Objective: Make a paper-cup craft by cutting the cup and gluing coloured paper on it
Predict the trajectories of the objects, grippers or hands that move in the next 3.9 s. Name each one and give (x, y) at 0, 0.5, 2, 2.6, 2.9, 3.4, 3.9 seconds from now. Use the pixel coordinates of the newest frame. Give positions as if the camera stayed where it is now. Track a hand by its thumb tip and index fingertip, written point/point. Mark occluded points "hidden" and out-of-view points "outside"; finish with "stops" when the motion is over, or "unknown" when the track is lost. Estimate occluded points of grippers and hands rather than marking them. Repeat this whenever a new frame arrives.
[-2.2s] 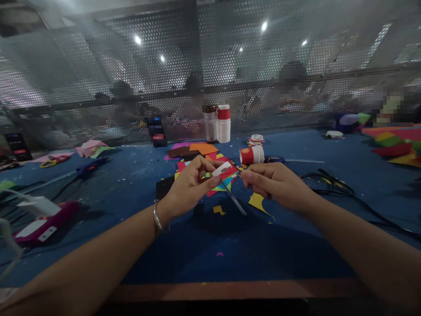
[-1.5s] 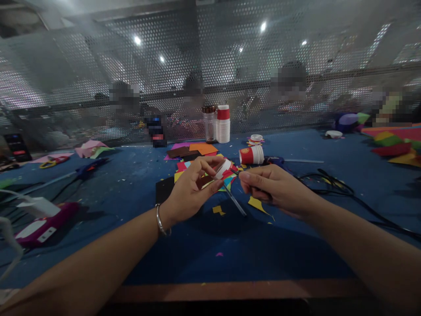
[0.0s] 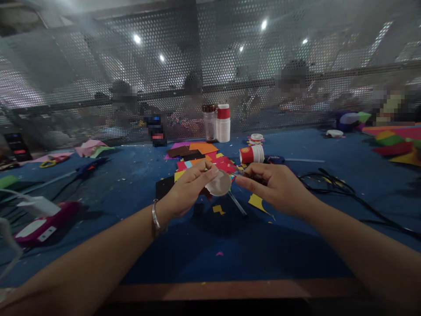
white paper cup base: (219, 183) (219, 184) (223, 180) (229, 195) (228, 196) (228, 186) (227, 184)
left hand: (221, 168)/(215, 176) (222, 169)/(216, 176) (222, 171)/(219, 174) (233, 184)/(227, 187) (231, 185)/(226, 189) (229, 178)/(223, 181) (228, 182)/(224, 181)

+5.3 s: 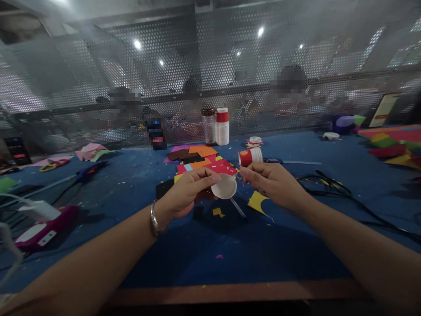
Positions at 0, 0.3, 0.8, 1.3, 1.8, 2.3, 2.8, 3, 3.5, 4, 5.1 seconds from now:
white paper cup base: (224, 186) (225, 180) (216, 166) (221, 167) (222, 169) (217, 168) (223, 172) (224, 176) (222, 195) (222, 187) (221, 190)
small scissors: (241, 170) (240, 173) (240, 173) (241, 174) (241, 174) (240, 176) (239, 176) (242, 176) (240, 180) (237, 181) (239, 176)
left hand: (226, 177)/(218, 183) (224, 176)/(220, 178) (219, 172)/(205, 172) (226, 180)/(211, 178) (226, 182)/(213, 180) (219, 173)/(208, 171) (228, 183)/(211, 178) (233, 189)/(217, 171) (232, 194)/(222, 183) (224, 184)/(214, 180) (226, 182)/(212, 177)
right hand: (238, 169)/(250, 185) (236, 171)/(242, 188) (233, 173)/(237, 190) (231, 175)/(241, 194) (232, 175)/(243, 196) (230, 181)/(246, 198) (230, 183)/(236, 188) (234, 185)/(238, 190) (232, 188)/(237, 193) (229, 186)/(238, 195) (231, 179)/(248, 192)

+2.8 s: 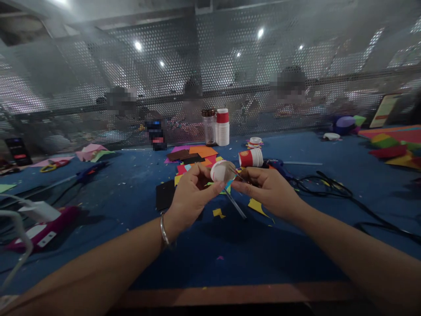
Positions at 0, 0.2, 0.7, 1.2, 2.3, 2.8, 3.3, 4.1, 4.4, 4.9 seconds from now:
white paper cup base: (223, 173) (224, 177) (223, 196) (222, 188) (221, 191) (224, 190) (224, 196) (213, 177) (213, 178) (215, 180)
small scissors: (239, 176) (242, 177) (240, 181) (237, 182) (239, 177) (239, 177) (239, 181) (247, 190) stops
left hand: (228, 184)/(211, 179) (233, 190)/(217, 172) (232, 195)/(222, 184) (224, 185)/(214, 181) (226, 183)/(212, 178) (226, 186)/(217, 177) (227, 187)/(219, 186) (215, 180)/(211, 167) stops
right hand: (230, 184)/(236, 189) (234, 186)/(238, 191) (232, 189)/(237, 194) (229, 187)/(238, 196) (231, 180)/(248, 193) (227, 180)/(235, 190) (226, 186)/(238, 196) (244, 195)/(248, 193) (246, 194)/(250, 193) (247, 194)/(251, 192)

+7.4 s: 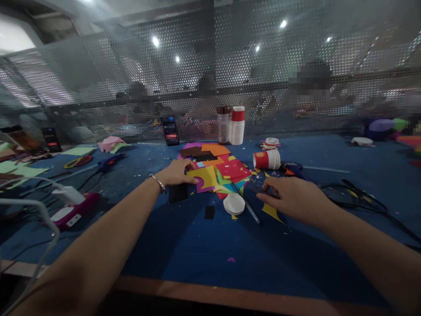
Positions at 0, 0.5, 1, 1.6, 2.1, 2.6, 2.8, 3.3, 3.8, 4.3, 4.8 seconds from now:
small scissors: (264, 189) (263, 189) (263, 189) (262, 190) (262, 190) (261, 190) (261, 188) (257, 174) stops
purple paper piece: (203, 185) (203, 185) (203, 185) (204, 184) (189, 183) (178, 168) (181, 154) (215, 163) (234, 170) (226, 160) (234, 165)
yellow paper with curved cutout: (204, 176) (205, 161) (208, 164) (210, 170) (201, 174) (207, 180) (207, 180) (207, 180) hidden hidden hidden
left hand: (200, 182)/(194, 172) (203, 163)/(199, 161) (206, 166)/(201, 155) (202, 174)/(196, 149) (192, 174)/(189, 144) (177, 171)/(180, 147) (182, 158)/(181, 146) (212, 157)/(212, 157) (225, 166)/(219, 161) (220, 160)/(216, 155) (228, 165)/(226, 160)
right hand: (260, 194)/(267, 195) (259, 193)/(265, 195) (258, 194)/(263, 197) (256, 195)/(263, 197) (255, 196)/(262, 199) (255, 195)/(261, 197) (253, 191)/(260, 195) (253, 179)/(259, 181) (251, 183)/(254, 183) (251, 182)/(254, 182) (249, 186)/(251, 188)

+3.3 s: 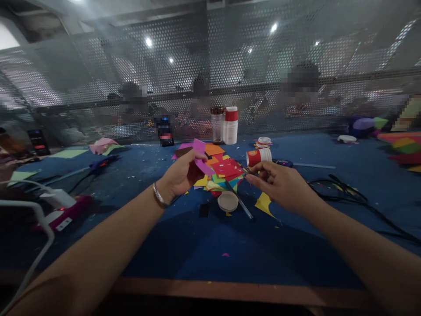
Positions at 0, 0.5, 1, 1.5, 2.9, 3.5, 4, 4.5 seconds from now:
purple paper piece: (199, 155) (219, 163) (214, 154) (221, 159) (224, 161) stops
left hand: (205, 156)/(205, 156) (218, 164)/(212, 159) (213, 159)/(209, 154) (221, 163)/(219, 159) (224, 164)/(223, 159) (225, 165)/(225, 160) (225, 165)/(226, 160) (228, 172)/(226, 168)
right hand: (245, 176)/(251, 178) (243, 180)/(247, 181) (243, 179)/(247, 179) (241, 183)/(244, 186) (240, 182)/(242, 188) (240, 179)/(242, 187) (241, 179)/(244, 187) (242, 178)/(246, 186)

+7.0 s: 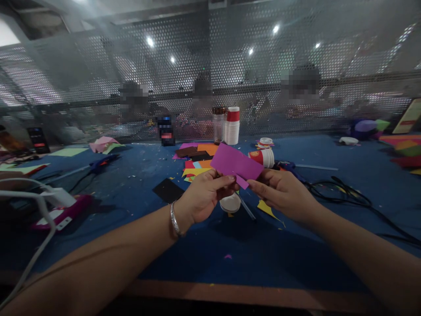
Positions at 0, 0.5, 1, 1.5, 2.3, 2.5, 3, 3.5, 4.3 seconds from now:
small scissors: (261, 179) (263, 180) (267, 182) (267, 183) (266, 181) (267, 181) (262, 179) (250, 177) (256, 190)
purple paper piece: (236, 164) (237, 164) (240, 167) (240, 168) (240, 168) (240, 167) (233, 163) (226, 160) (238, 167)
left hand: (235, 177)/(232, 178) (238, 172)/(234, 179) (241, 177)/(238, 182) (242, 177)/(237, 183) (242, 180)/(241, 186) (241, 177)/(240, 184) (233, 170)/(231, 174) (226, 168)/(227, 166) (241, 179)/(239, 187)
right hand: (244, 182)/(239, 184) (244, 185)/(252, 191) (246, 184)/(248, 192) (246, 184)/(245, 192) (244, 183)/(243, 186) (244, 182)/(244, 186) (242, 182)/(246, 185) (243, 180)/(250, 189) (244, 181)/(251, 194)

